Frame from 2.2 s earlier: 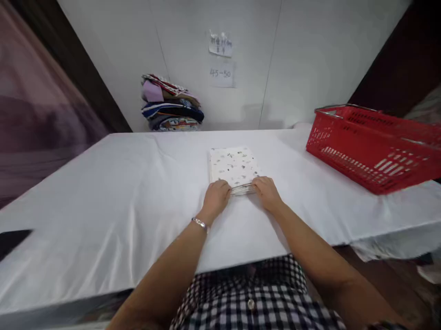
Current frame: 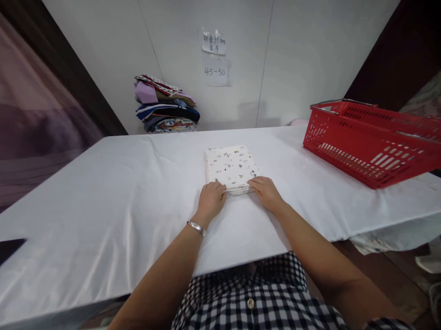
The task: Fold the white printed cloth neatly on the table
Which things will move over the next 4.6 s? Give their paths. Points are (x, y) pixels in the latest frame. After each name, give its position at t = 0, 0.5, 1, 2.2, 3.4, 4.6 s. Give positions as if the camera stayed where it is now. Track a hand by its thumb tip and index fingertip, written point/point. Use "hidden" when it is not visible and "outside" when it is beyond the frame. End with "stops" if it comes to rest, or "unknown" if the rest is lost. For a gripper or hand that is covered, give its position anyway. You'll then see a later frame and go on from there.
left hand: (225, 192)/(226, 192) (224, 193)/(226, 192) (224, 192)/(227, 191) (224, 192)/(226, 192) (214, 189)/(215, 194) (213, 189)/(215, 192)
right hand: (254, 187)/(245, 184) (268, 180)/(264, 173) (266, 186)/(263, 181) (257, 186)/(254, 178) (233, 168)/(236, 163) (209, 172)/(208, 168)

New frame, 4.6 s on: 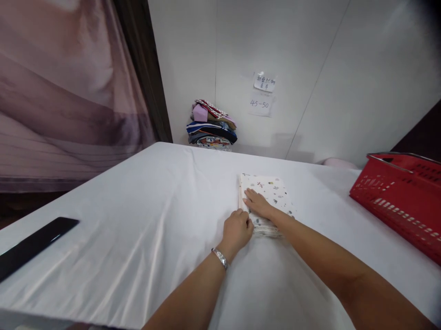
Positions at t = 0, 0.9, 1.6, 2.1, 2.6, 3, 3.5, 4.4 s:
white printed cloth: (264, 201) (269, 203) (278, 211) (279, 210) (284, 211) (283, 211) (277, 209) (275, 211)
left hand: (247, 221)/(248, 225) (246, 221)/(244, 212) (252, 226)/(253, 221) (250, 189)/(244, 180) (251, 218)/(246, 213) (263, 212)/(260, 202) (268, 217)/(264, 205) (268, 196)/(259, 186)
right hand: (243, 199)/(241, 193) (258, 236)/(251, 222) (276, 254)/(270, 235) (277, 253)/(268, 238) (332, 251)/(316, 239) (321, 243)/(311, 226) (287, 202)/(290, 192) (289, 202)/(293, 195)

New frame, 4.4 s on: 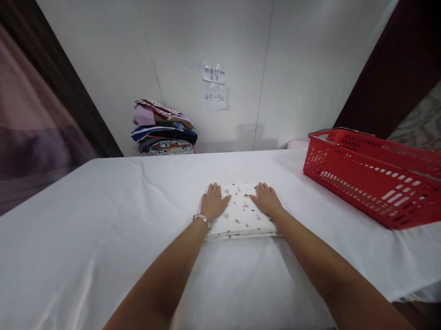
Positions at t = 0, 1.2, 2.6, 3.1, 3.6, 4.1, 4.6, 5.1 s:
left hand: (229, 196)/(221, 187) (234, 237)/(235, 227) (232, 237)/(235, 228) (232, 236)/(235, 226) (228, 232)/(232, 227) (231, 233)/(232, 226) (232, 229)/(229, 231) (233, 232)/(233, 232)
right hand: (251, 196)/(256, 187) (259, 235)/(254, 225) (259, 235)/(253, 227) (257, 233)/(252, 225) (257, 232)/(250, 226) (258, 233)/(251, 224) (255, 231)/(250, 223) (254, 232)/(248, 223)

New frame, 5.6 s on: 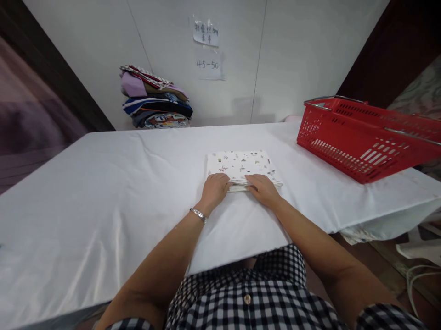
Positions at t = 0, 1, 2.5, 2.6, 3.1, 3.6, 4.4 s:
left hand: (231, 182)/(229, 184) (225, 188)/(234, 186) (216, 181)/(213, 184) (214, 180)/(211, 178) (223, 185)/(216, 179) (221, 186)/(217, 181) (204, 165)/(203, 157)
right hand: (248, 186)/(243, 177) (253, 187)/(245, 183) (281, 179)/(277, 176) (279, 177)/(276, 174) (274, 167)/(275, 161) (232, 178)/(231, 170) (231, 183)/(228, 175)

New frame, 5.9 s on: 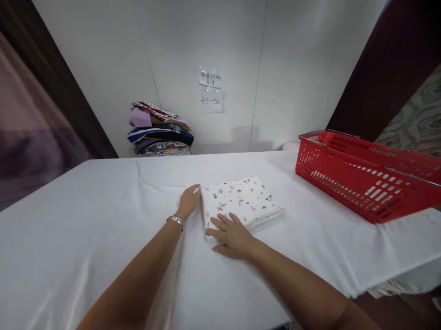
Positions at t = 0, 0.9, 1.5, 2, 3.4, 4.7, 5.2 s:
left hand: (199, 191)/(201, 185) (226, 217)/(226, 208) stops
right hand: (215, 252)/(206, 232) (273, 219)/(270, 210) (280, 201)/(282, 206) (282, 200)/(283, 205) (280, 206)/(283, 208) (277, 208)/(282, 210) (278, 208)/(281, 213)

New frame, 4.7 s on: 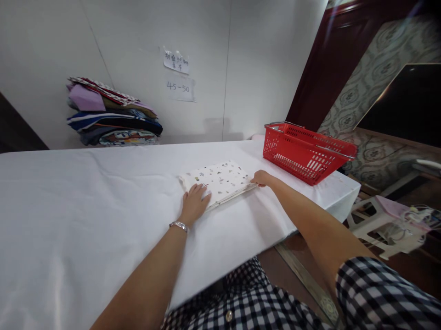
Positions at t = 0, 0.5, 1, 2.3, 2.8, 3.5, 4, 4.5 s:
left hand: (209, 194)/(208, 188) (209, 193)/(208, 188) (208, 194)/(207, 188) (209, 194)/(208, 188) (208, 194)/(208, 188) (208, 194)/(208, 189) (217, 205)/(219, 194) (216, 206)/(218, 194)

